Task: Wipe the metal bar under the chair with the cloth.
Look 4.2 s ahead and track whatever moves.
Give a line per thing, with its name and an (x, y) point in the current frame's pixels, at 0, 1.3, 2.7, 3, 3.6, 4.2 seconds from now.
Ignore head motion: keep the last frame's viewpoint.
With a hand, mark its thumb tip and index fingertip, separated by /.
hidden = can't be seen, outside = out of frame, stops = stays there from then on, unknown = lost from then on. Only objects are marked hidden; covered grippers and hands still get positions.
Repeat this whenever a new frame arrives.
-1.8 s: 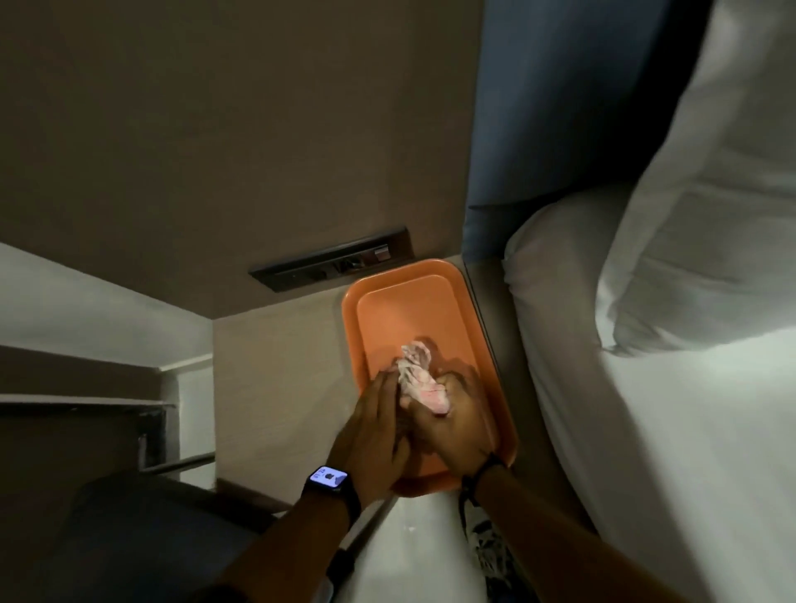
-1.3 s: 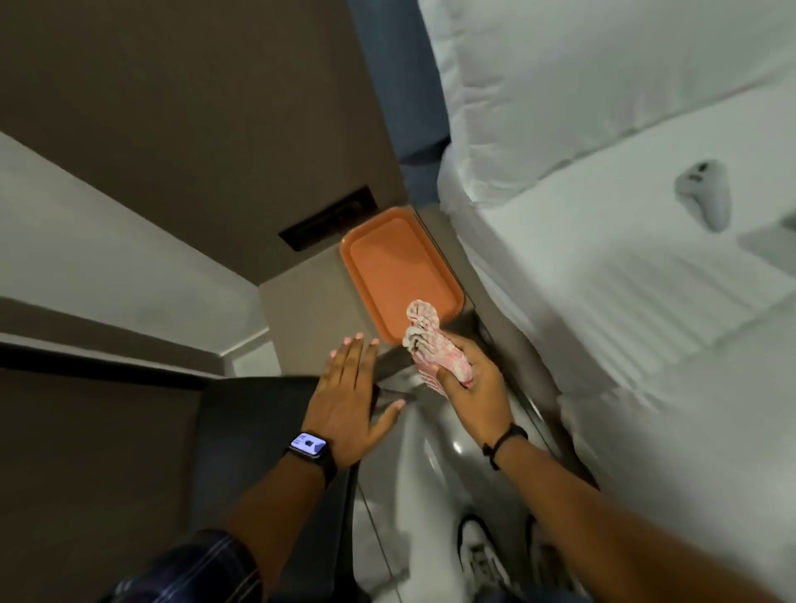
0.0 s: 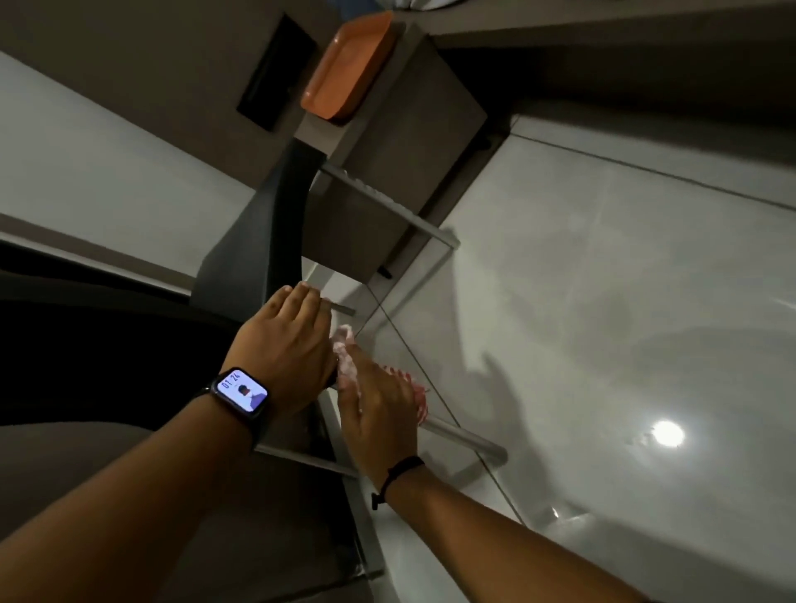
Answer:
red and white checked cloth: (373, 373) (478, 430) (430, 396) (404, 382) (452, 407) (461, 412)
left hand: (344, 348)/(323, 297) (335, 353)/(324, 312) (337, 347)/(333, 299) (342, 353)/(335, 298) (337, 347)/(344, 302) (338, 340)/(349, 300)
right hand: (341, 373)/(345, 345) (464, 413)/(444, 421) (420, 390)/(411, 376) (361, 374)/(363, 351) (435, 409)/(431, 401) (443, 408)/(441, 404)

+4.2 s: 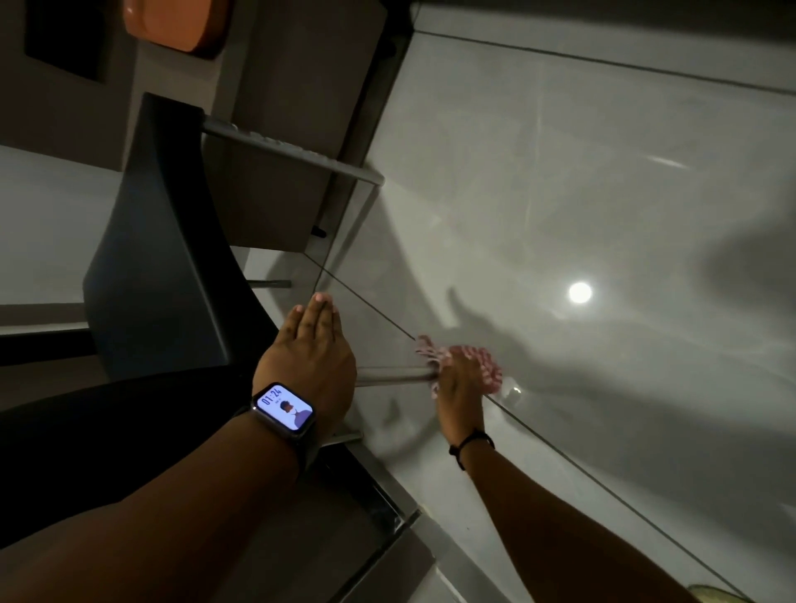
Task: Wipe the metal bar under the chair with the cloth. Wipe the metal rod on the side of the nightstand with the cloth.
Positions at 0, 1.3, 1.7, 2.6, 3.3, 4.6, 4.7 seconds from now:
red and white checked cloth: (464, 364) (336, 99) (240, 94) (249, 104) (274, 119) (360, 162) (338, 152)
left hand: (336, 350)/(328, 298) (207, 99)/(187, 66) (176, 102)/(171, 103) (196, 83)/(192, 83) (198, 88)/(191, 81) (198, 100)/(192, 88) (199, 100)/(193, 88)
right hand: (446, 366)/(439, 361) (360, 100)/(352, 101) (237, 113)/(234, 107) (238, 102)/(225, 104) (257, 110)/(255, 117) (359, 168)/(350, 172) (335, 154)/(326, 161)

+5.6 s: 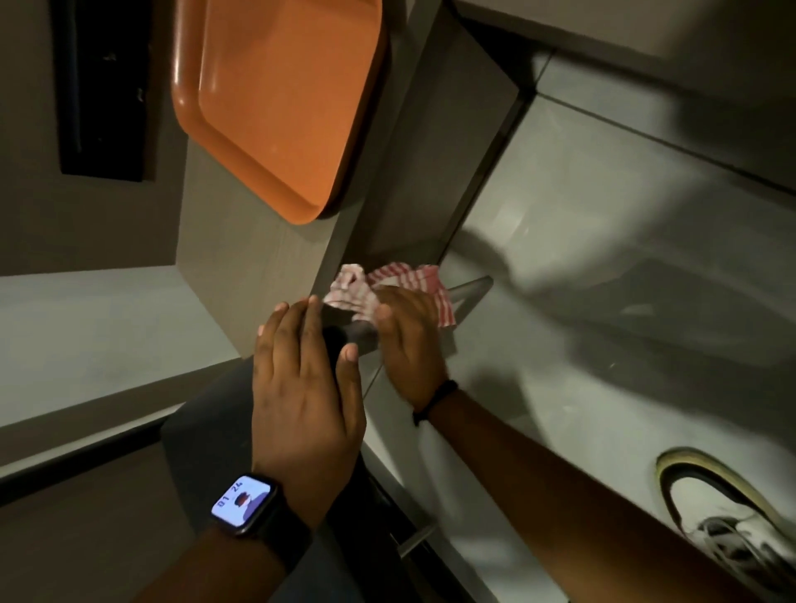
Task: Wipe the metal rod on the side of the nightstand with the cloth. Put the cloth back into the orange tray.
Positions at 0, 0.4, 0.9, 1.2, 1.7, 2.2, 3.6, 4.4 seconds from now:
red and white checked cloth: (389, 287) (409, 280) (370, 294) (431, 278) (362, 295) (446, 276) (377, 287) outside
left hand: (345, 346)/(313, 304) (336, 338)/(300, 291) (330, 333)/(297, 295) (321, 332)/(298, 297) (322, 335)/(299, 302) (322, 337)/(295, 301) (315, 333)/(286, 292) outside
right hand: (381, 298)/(368, 299) (403, 290)/(404, 281) (341, 313)/(332, 300) (440, 283)/(428, 289) (339, 312)/(330, 300) (452, 272)/(434, 275) (382, 302)/(380, 276) outside

